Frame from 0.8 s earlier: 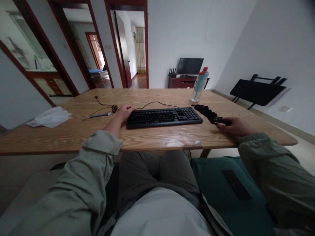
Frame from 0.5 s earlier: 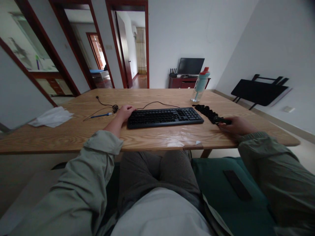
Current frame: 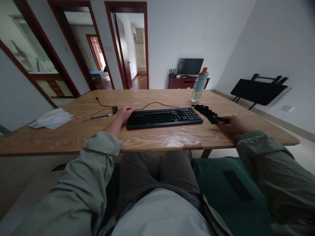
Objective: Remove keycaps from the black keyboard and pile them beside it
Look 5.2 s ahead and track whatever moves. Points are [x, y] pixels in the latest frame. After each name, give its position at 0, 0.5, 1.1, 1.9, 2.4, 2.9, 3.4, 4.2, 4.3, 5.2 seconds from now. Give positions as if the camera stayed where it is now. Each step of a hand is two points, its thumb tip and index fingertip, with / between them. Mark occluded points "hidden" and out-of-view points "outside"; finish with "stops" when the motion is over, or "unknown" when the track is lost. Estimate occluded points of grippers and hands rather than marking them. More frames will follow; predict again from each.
black keycap puller: [222, 120] [215, 93] [154, 106] [155, 106] [155, 105] [154, 105] [151, 109] [149, 119] [148, 119] [147, 106]
left hand: [134, 110]/[135, 112] [135, 109]/[136, 112] [139, 116]/[140, 113] [142, 118]/[142, 116] [142, 117]/[142, 116] [141, 117]/[142, 117] [141, 118]/[141, 117] [137, 116]/[141, 114] [138, 116]/[141, 114] [140, 117]/[144, 116]
right hand: [218, 124]/[218, 123] [202, 93]/[199, 98] [145, 106]/[147, 110] [146, 105]/[148, 110] [145, 104]/[148, 110] [148, 105]/[149, 109] [144, 111]/[146, 112] [143, 119]/[146, 118] [143, 119]/[146, 118] [140, 109]/[144, 110]

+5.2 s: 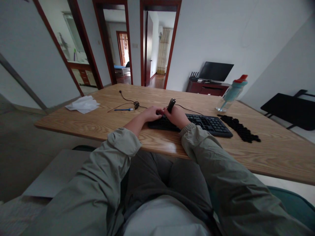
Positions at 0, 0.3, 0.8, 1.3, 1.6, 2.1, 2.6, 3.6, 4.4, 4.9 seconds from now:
black keycap puller: [170, 107] [170, 106] [170, 105] [168, 104] [167, 103] [168, 103] [168, 101] hidden [290, 121] [298, 132]
black keycap: hidden hidden hidden hidden hidden hidden hidden hidden [259, 127] [263, 138]
left hand: [161, 116]/[164, 116] [161, 116]/[165, 115] [165, 116]/[166, 115] [165, 114]/[165, 116] [166, 114]/[164, 115] [165, 115]/[164, 116] [163, 116]/[163, 115] [159, 110]/[159, 111] [153, 106]/[154, 107] [152, 107]/[153, 109]
right hand: [164, 109]/[166, 110] [164, 108]/[166, 111] [163, 109]/[164, 111] [166, 112]/[163, 112] [166, 113]/[163, 113] [167, 104]/[165, 105] [161, 103]/[162, 107] unknown

